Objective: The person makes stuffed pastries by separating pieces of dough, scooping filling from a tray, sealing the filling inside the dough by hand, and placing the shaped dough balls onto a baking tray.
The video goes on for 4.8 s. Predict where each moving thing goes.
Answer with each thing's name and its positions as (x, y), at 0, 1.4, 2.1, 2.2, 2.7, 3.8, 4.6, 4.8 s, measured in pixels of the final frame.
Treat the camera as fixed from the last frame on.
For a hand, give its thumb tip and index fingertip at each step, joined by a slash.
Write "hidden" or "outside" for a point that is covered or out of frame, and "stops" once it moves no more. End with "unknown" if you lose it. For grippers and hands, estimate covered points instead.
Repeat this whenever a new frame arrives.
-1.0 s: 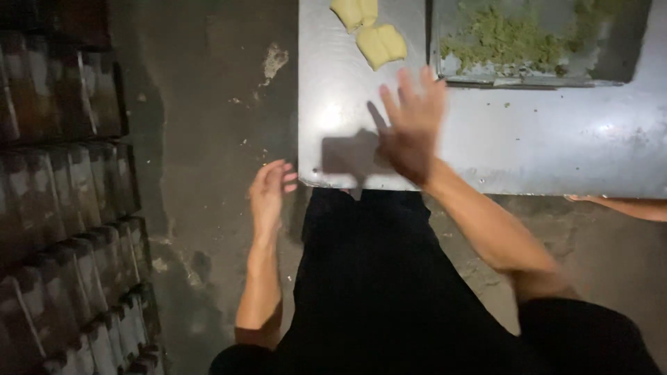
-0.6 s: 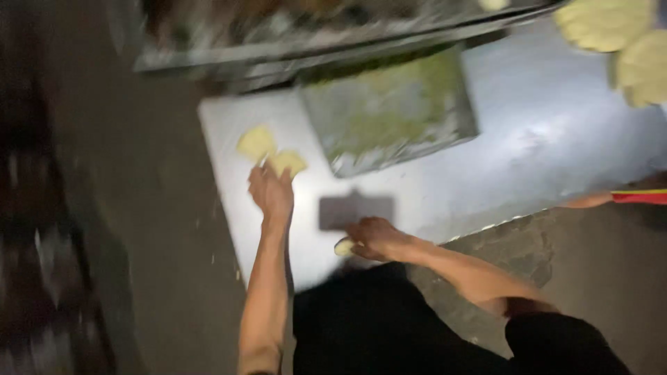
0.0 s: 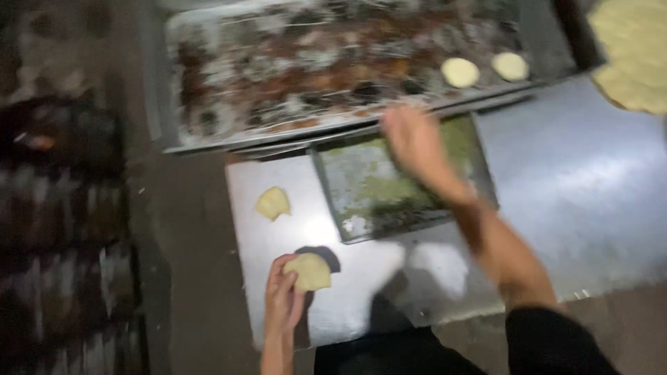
pale yellow dough piece: (302, 272) (271, 280) (279, 305) (292, 276) (356, 204) (224, 303) (289, 317) (308, 311)
small yellow dough piece: (319, 272) (296, 253) (299, 242) stops
left hand: (294, 272)/(295, 257) (286, 263)/(294, 252) (281, 298)/(284, 285) (298, 271)/(297, 261) (344, 195)/(353, 192) (245, 241)/(277, 248) (286, 300)/(297, 287) (242, 332)/(249, 320)
right hand: (390, 142)/(390, 137) (303, 299)/(303, 286) (387, 199)/(387, 199) (391, 200)/(390, 200) (361, 210)/(358, 188) (266, 278)/(255, 268) (325, 304)/(314, 303) (334, 299)/(332, 299)

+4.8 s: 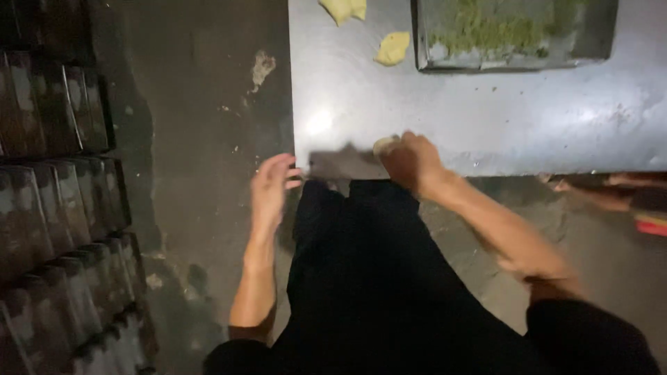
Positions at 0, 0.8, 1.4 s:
pale yellow dough piece: (387, 148) (529, 37) outside
small yellow dough piece: (392, 48) (420, 70) (469, 47)
left hand: (282, 164)/(287, 157) (398, 84)/(387, 83) (396, 70)/(398, 58)
right hand: (394, 152)/(390, 152) (518, 59)/(545, 26) (426, 70)/(424, 52)

